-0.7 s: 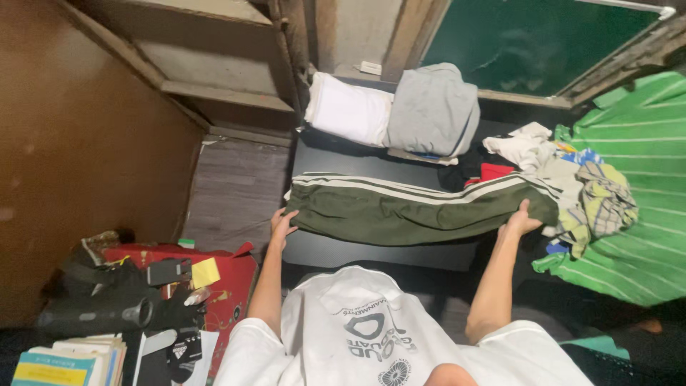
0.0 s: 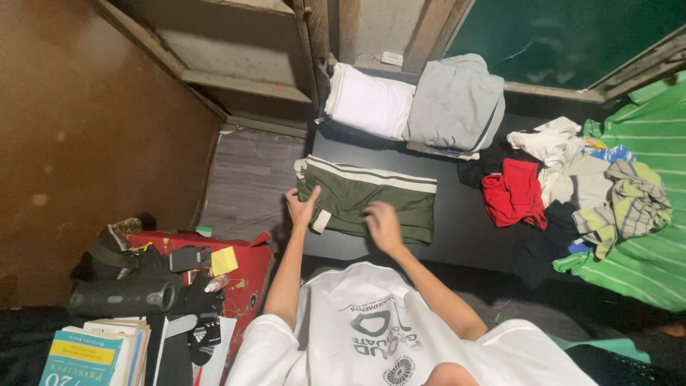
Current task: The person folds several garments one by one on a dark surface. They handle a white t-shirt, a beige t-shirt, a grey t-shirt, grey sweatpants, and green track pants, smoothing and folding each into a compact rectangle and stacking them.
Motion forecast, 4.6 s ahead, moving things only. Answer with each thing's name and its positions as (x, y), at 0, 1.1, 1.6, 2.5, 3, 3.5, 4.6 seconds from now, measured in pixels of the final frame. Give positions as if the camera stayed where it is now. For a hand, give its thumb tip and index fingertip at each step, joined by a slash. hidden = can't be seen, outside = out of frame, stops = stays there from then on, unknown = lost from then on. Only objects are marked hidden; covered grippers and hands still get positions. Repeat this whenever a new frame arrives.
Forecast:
green track pants with white stripes: (367, 202) (366, 204) (369, 202) (379, 203) (372, 204) (339, 187) (334, 193)
left hand: (316, 187)/(297, 188) (344, 221)/(345, 208) (344, 224)/(348, 218) (435, 230)/(450, 194) (389, 231)/(377, 195) (338, 191)/(349, 183) (296, 175)/(298, 188)
right hand: (371, 220)/(371, 210) (420, 234)/(434, 205) (437, 228)/(441, 227) (440, 248)/(445, 244) (431, 237)/(438, 241) (346, 186)/(352, 183) (338, 167)/(346, 152)

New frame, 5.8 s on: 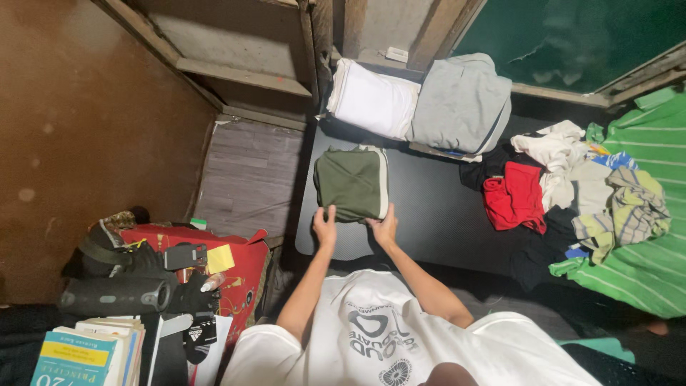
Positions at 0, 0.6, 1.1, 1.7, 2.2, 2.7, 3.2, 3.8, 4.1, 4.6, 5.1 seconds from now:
green track pants with white stripes: (352, 184) (352, 176) (347, 177) (417, 170) (497, 85) (499, 98) (503, 84) stops
yellow and grey striped shirt: (626, 210) (626, 210) (626, 210) (626, 210) (626, 210) (626, 210) (644, 221) (541, 197) (474, 166) (443, 168) (439, 149)
left hand: (335, 203)/(325, 204) (361, 181)/(352, 159) (335, 177)/(312, 175) (392, 145)/(375, 140) (489, 86)/(482, 54) (511, 119)/(505, 73) (535, 145)/(529, 126) (491, 129)/(520, 147) (440, 94)/(479, 89) (449, 136)/(457, 125) (390, 77)/(428, 85)
right hand: (366, 218)/(382, 202) (352, 176)/(355, 155) (353, 174)/(387, 151) (435, 159)/(447, 143) (488, 96)/(531, 70) (558, 183)/(610, 174) outside (659, 282)/(664, 261) (579, 256)/(566, 253) (540, 171)/(550, 155) (541, 184)/(544, 171)

